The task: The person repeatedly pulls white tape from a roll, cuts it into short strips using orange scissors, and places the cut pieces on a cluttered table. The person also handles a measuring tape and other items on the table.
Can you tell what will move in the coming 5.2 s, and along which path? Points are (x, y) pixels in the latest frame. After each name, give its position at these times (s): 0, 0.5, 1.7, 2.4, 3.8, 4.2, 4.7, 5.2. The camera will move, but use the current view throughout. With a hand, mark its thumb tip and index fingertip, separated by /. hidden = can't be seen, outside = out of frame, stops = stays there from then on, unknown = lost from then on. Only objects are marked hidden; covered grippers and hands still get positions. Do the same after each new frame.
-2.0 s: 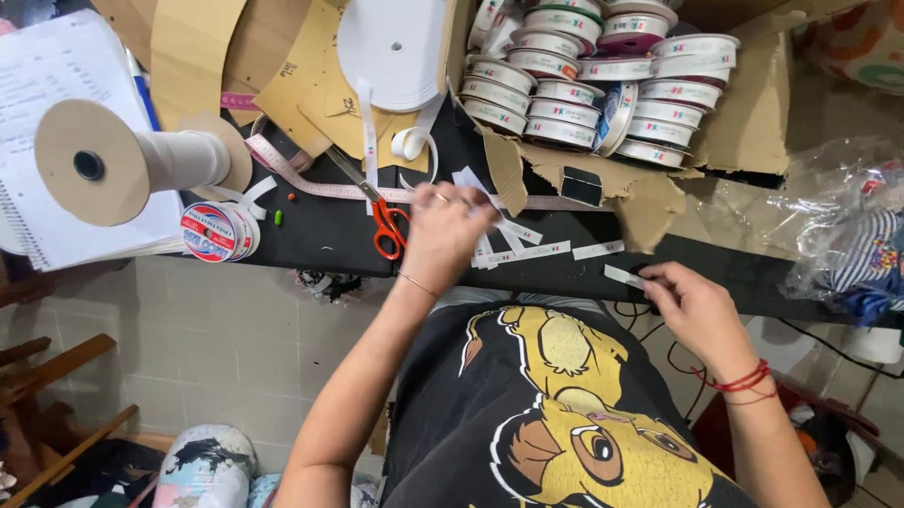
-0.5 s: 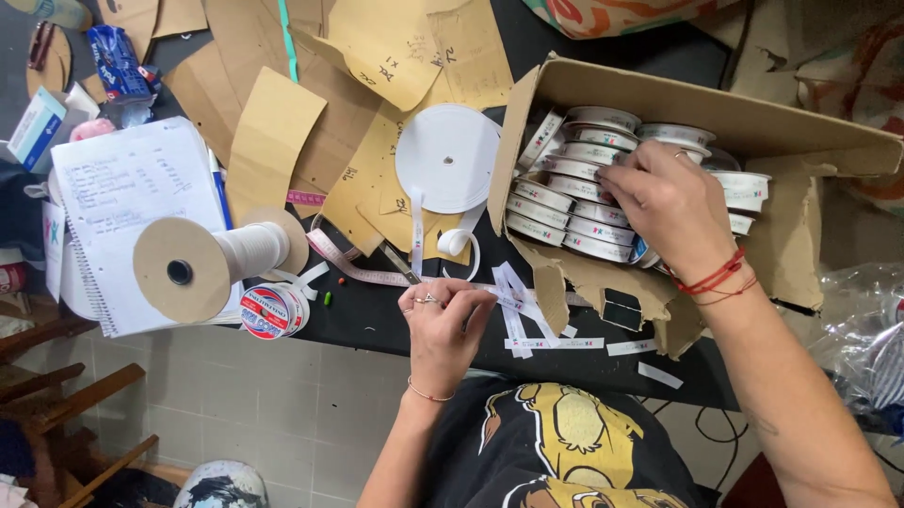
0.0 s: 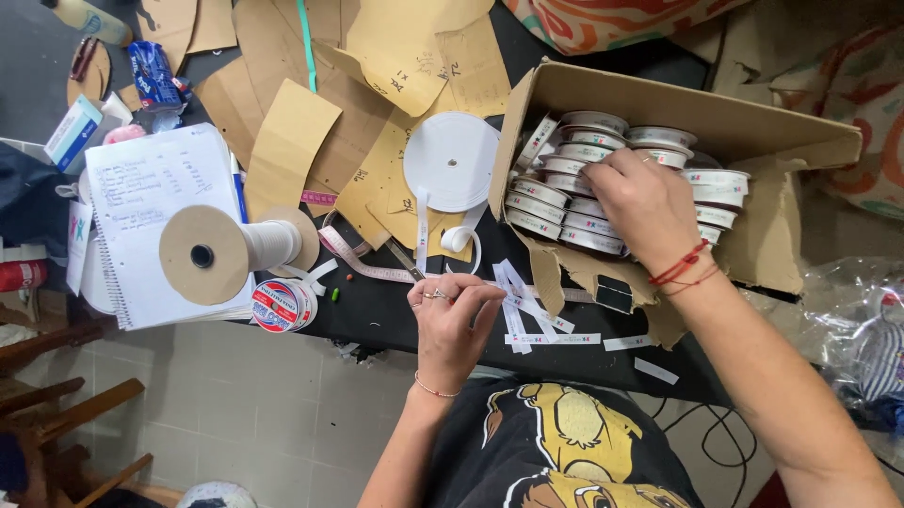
orange-handled scissors: (405, 262) (405, 262) (405, 262) (405, 262) (563, 335) (601, 336) (504, 389) (500, 387)
spool of white printed ribbon: (568, 167) (560, 162) (663, 450) (519, 394) (455, 378) hidden hidden hidden
long white ribbon strip: hidden hidden hidden hidden hidden (503, 346) (509, 335) (511, 327)
left hand: (494, 293)/(503, 296) (504, 316)/(514, 318) (658, 450)/(663, 444) (500, 400)/(518, 388) (443, 399)/(451, 400) (452, 360)/(456, 359) (464, 362)/(469, 359) (457, 362)/(462, 361)
right hand: (592, 176)/(598, 182) (569, 174)/(577, 175) (697, 473)/(692, 471) (702, 361)/(705, 357) (509, 382)/(537, 360) (562, 349)/(595, 344) (505, 433)/(489, 412) (495, 421)/(487, 397)

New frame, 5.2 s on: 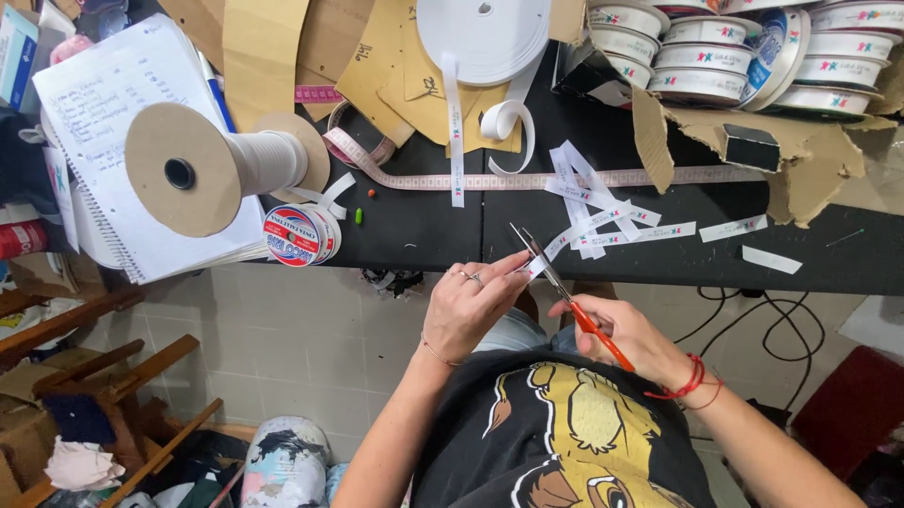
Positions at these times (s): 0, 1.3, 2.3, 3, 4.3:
orange-handled scissors: (572, 303) (555, 211) (616, 215) stops
spool of white printed ribbon: hidden (644, 281) (801, 309) (815, 300) (823, 282)
left hand: (519, 279)/(524, 278) (644, 290)/(654, 281) (788, 308)/(810, 304) (819, 301)/(828, 283) (838, 280)/(844, 289)
right hand: (573, 344)/(552, 317) (617, 276)/(606, 241) outside/(862, 288) (825, 260)/(863, 241) (839, 244)/(832, 256)

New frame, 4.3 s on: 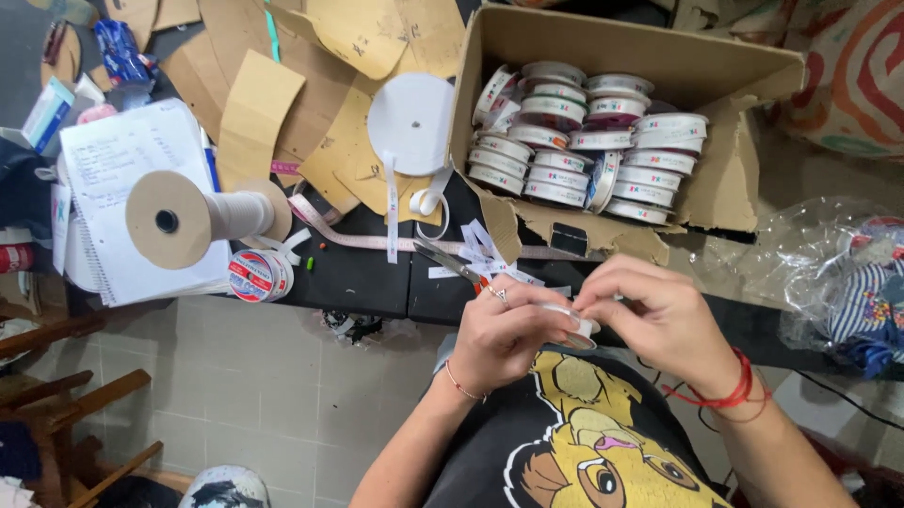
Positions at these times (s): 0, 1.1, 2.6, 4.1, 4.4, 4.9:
spool of white printed ribbon: (568, 325) (543, 130) (531, 125) stops
spool of white printed ribbon: (561, 161) (561, 161) (561, 161) (561, 161) (561, 161) (553, 326)
left hand: (572, 323)/(575, 329) (464, 289)/(431, 259) (463, 277)/(455, 252) (465, 283)/(461, 263) (468, 286)/(469, 267) (541, 356)/(549, 344)
right hand: (581, 302)/(575, 308) (560, 154)/(560, 150) (579, 134)/(561, 130) (603, 157)/(602, 155) (584, 158)/(587, 159) (588, 318)/(578, 297)

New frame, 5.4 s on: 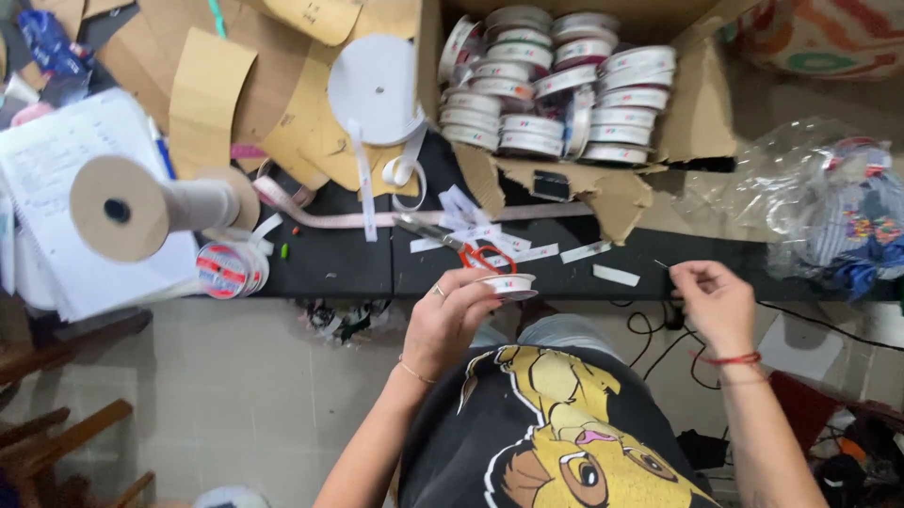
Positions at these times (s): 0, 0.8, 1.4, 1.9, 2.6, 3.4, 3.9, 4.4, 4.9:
orange-handled scissors: (455, 244) (455, 244) (455, 244) (488, 259) (412, 311) (403, 304) (409, 306) (416, 309) (420, 258)
spool of white printed ribbon: (506, 286) (412, 327) hidden hidden hidden hidden hidden hidden (361, 292)
long white ribbon strip: hidden hidden (438, 257) (425, 259) (432, 257) (434, 257) (434, 257) (433, 258) (414, 260)
left hand: (498, 299)/(497, 289) (396, 352)/(407, 350) (366, 301)/(370, 296) (367, 295)/(362, 294) (370, 301)/(367, 298) (373, 301)/(371, 297) (375, 299)/(373, 297) (374, 299)/(372, 298) (371, 297)/(362, 292)
right hand: (678, 270)/(681, 268) (431, 319)/(418, 291) (458, 247)/(470, 216) (504, 305)/(508, 277) (417, 350)/(425, 339) (411, 341)/(422, 338) (420, 345)/(431, 340) (424, 354)/(438, 339) (450, 301)/(441, 262)

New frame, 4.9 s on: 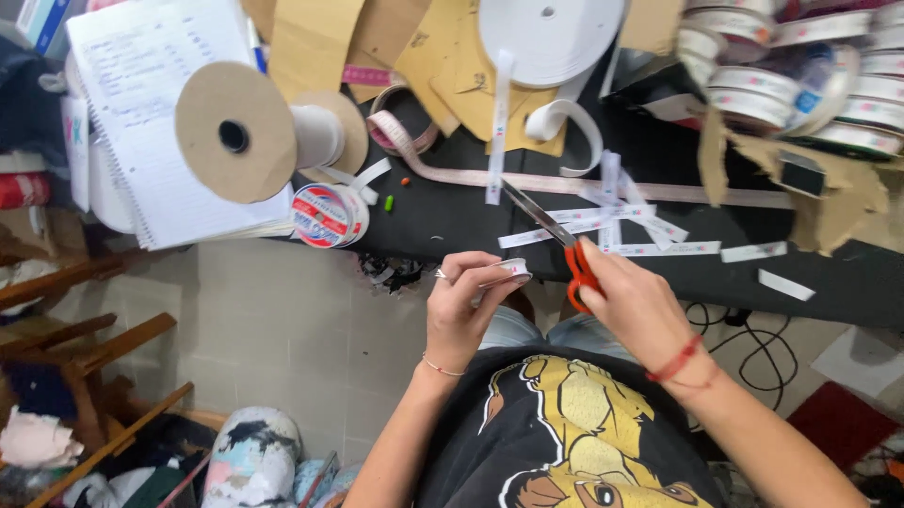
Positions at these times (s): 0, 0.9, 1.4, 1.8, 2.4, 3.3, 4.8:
orange-handled scissors: (561, 236) (550, 217) stops
spool of white printed ribbon: (501, 271) (746, 343) (801, 346) (804, 359) (800, 353) (831, 78) (754, 69)
left hand: (513, 279)/(510, 274) (774, 339)/(778, 339) (828, 343)/(829, 342) (826, 352)/(826, 345) (830, 352)/(830, 345) (746, 283)/(718, 236) (747, 266)/(764, 257)
right hand: (581, 289)/(578, 242) (870, 256)/(863, 265) outside (898, 349)/outside (860, 334)/(866, 334) outside outside

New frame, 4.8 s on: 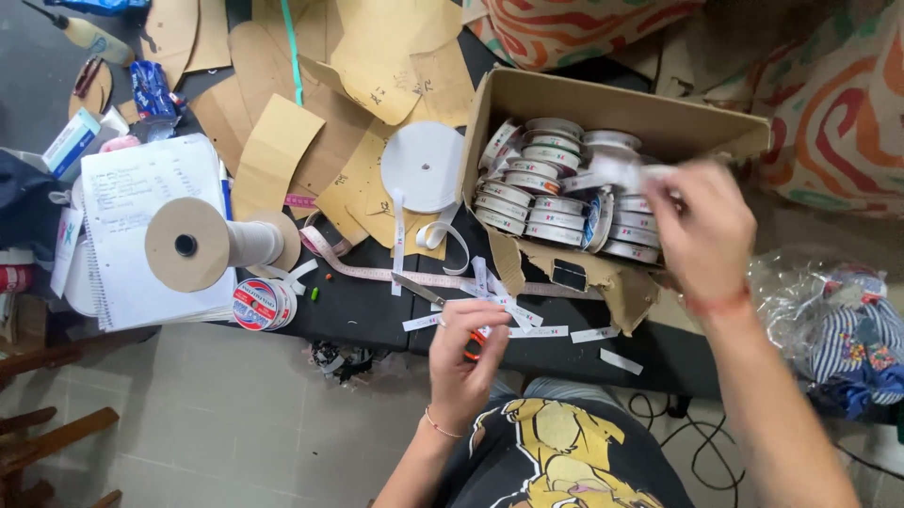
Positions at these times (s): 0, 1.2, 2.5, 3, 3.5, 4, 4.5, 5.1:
orange-handled scissors: (438, 301) (438, 301) (441, 304) (497, 329) (414, 368) (398, 356) (403, 363) (459, 319)
spool of white printed ribbon: (631, 172) (608, 398) hidden (371, 352) hidden hidden hidden (413, 349)
left hand: (501, 326)/(506, 320) (606, 402)/(610, 397) (395, 347)/(389, 338) (388, 351)/(377, 345) (389, 345)/(377, 345) (389, 343)/(376, 344) (388, 345)/(378, 347) (427, 358)/(412, 353)
right hand: (645, 183)/(653, 183) (657, 378)/(658, 388) (472, 347)/(465, 304) (505, 369)/(508, 360) (449, 405)/(441, 420) (427, 402)/(423, 399) (418, 419)/(427, 390) (490, 367)/(497, 330)

